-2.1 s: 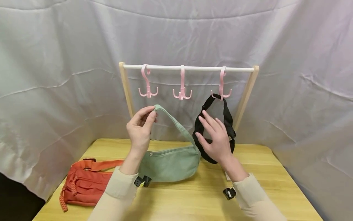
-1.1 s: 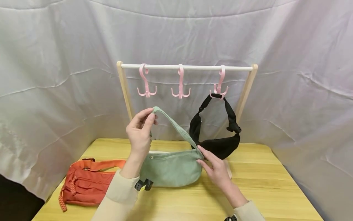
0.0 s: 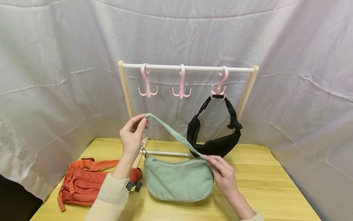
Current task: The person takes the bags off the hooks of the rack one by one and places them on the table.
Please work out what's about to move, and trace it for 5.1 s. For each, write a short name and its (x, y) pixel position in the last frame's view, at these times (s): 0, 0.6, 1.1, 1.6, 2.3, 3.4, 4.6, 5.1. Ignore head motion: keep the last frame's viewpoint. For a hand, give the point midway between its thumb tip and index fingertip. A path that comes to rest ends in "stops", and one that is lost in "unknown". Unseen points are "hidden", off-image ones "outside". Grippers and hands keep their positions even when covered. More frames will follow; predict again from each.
mint green shoulder bag: (179, 179) (180, 180) (182, 178) (184, 178) (184, 179) (182, 181) (175, 189) (174, 190)
left hand: (147, 118) (146, 123) (149, 131) (153, 139) (158, 151) (158, 157) (155, 163) (154, 166)
right hand: (207, 160) (211, 160) (214, 158) (216, 158) (216, 158) (210, 162) (201, 171) (199, 172)

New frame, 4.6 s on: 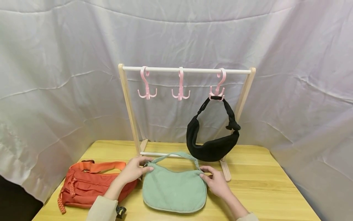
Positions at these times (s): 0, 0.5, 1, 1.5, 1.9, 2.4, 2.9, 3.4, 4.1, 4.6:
left hand: (155, 164) (154, 167) (154, 170) (154, 170) (154, 171) (154, 167) (157, 161) (159, 153) (169, 140) (175, 134)
right hand: (200, 172) (199, 173) (198, 174) (198, 173) (198, 173) (201, 171) (204, 166) (209, 161) (224, 150) (236, 140)

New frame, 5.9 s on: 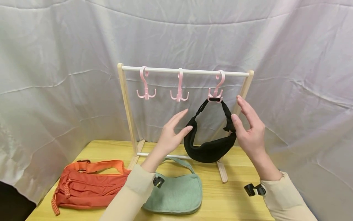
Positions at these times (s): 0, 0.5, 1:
left hand: (191, 119) (195, 112) (199, 107)
right hand: (236, 107) (235, 96) (230, 90)

